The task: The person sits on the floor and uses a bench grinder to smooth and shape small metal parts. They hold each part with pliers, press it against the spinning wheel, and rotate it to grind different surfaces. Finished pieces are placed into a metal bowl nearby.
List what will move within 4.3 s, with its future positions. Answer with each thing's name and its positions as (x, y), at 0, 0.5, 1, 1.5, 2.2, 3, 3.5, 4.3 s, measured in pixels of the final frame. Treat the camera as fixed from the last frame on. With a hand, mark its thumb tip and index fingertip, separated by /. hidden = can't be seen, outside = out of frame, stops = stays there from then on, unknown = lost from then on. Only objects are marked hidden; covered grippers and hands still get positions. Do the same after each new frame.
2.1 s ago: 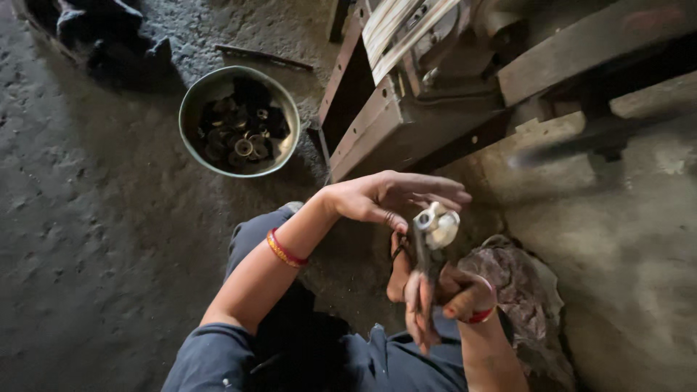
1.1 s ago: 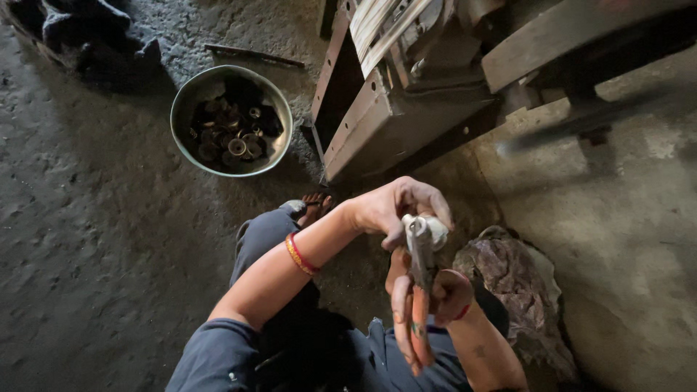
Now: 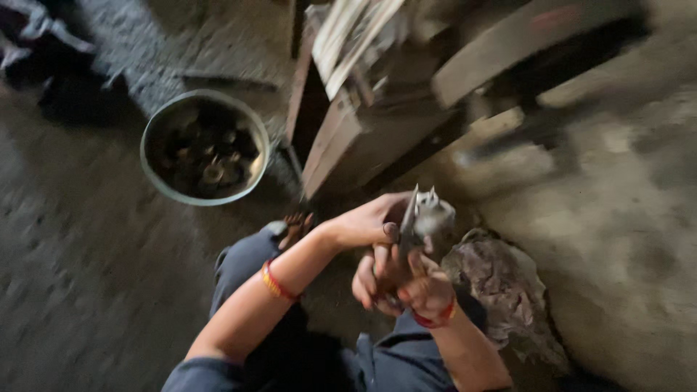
pliers with orange handles: (405, 241) (424, 209) (433, 210) (445, 208) (429, 212) (450, 204) (441, 210) (438, 206)
shiny bell-shaped metal part: (432, 215) (445, 178) stops
left hand: (407, 244)/(433, 213) (423, 218)/(433, 213) (434, 229)/(444, 212) (433, 219)/(444, 216) (429, 217)/(443, 220) (440, 213)/(458, 204) (436, 218)/(445, 226) (439, 194)/(440, 217)
right hand: (407, 295)/(382, 268) (428, 252)/(397, 223) (440, 250)/(412, 223) (466, 247)/(435, 215) (441, 255)/(406, 244) (476, 243)/(443, 209) (463, 256)/(428, 230) (457, 251)/(426, 221)

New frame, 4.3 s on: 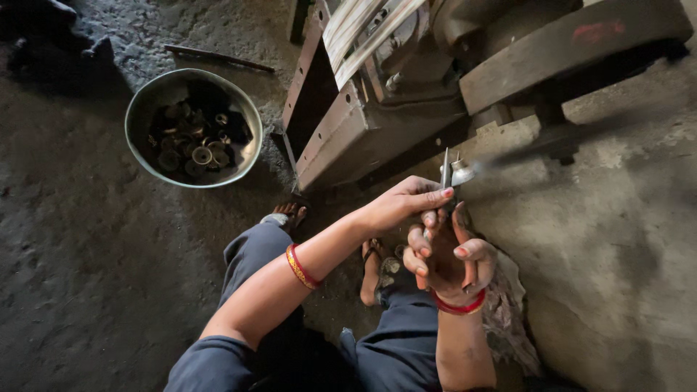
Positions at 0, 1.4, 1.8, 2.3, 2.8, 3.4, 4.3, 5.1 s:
pliers with orange handles: (446, 204) (440, 201) (433, 200) (452, 201) (439, 200) (398, 252) (395, 257) (433, 206)
shiny bell-shaped metal part: (460, 174) (455, 173) (450, 171) (459, 171) (452, 177) (417, 217) (416, 218) (457, 178)
left hand: (448, 192)/(445, 215) (441, 189)/(443, 209) (430, 186)/(439, 204) (445, 183)/(447, 208) (431, 175)/(448, 205) (390, 204)/(437, 205) (385, 233)/(426, 202) (430, 208)/(441, 213)
right hand: (462, 250)/(435, 217) (452, 245)/(427, 218) (435, 245)/(406, 220) (465, 247)/(438, 215) (451, 258)/(423, 233) (412, 302)/(381, 282) (419, 305)/(369, 278) (424, 255)/(398, 231)

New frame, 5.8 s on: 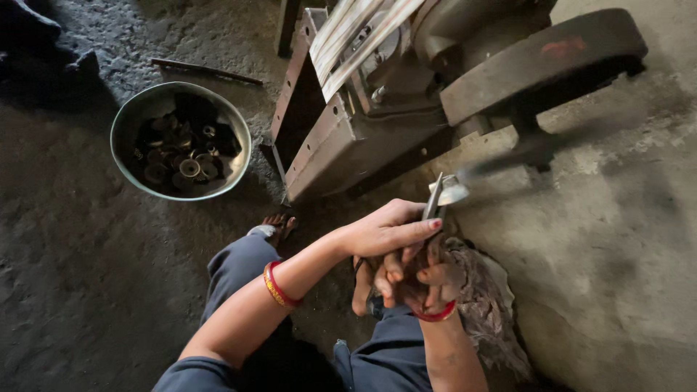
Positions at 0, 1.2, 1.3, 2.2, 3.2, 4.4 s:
pliers with orange handles: (429, 222) (400, 263) (399, 266) (404, 214) (424, 214) (418, 214)
shiny bell-shaped metal part: (450, 191) (414, 217) (412, 219) (434, 179) (451, 180) (445, 177)
left hand: (434, 224)/(425, 239) (382, 226)/(424, 191) (386, 231)/(429, 205) (416, 216)/(421, 210) (440, 224)/(425, 216) (431, 223)/(423, 218)
right hand: (421, 274)/(406, 252) (431, 309)/(391, 297) (427, 309)/(382, 293) (391, 246)/(384, 220) (413, 243)/(405, 236) (410, 245)/(409, 259)

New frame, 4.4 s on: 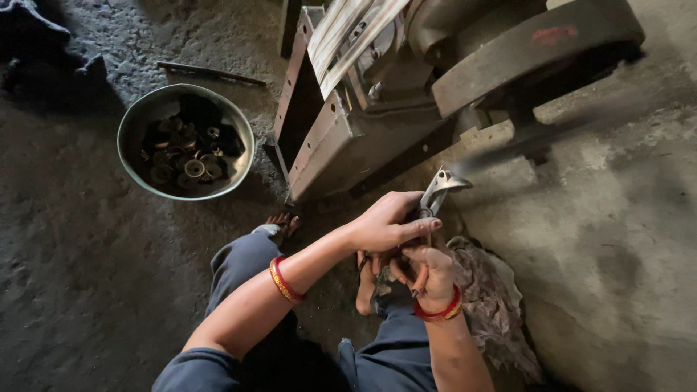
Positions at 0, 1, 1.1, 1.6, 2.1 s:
pliers with orange handles: (425, 217) (428, 217) (429, 217) (434, 209) (433, 206)
left hand: (438, 226)/(429, 221) (441, 228)/(427, 217) (442, 228)/(429, 216) (448, 220)/(433, 214) (449, 216)/(431, 210)
right hand: (416, 247)/(416, 262) (413, 251)/(409, 225) (414, 250)/(409, 226) (418, 237)/(408, 236) (421, 237)/(409, 225)

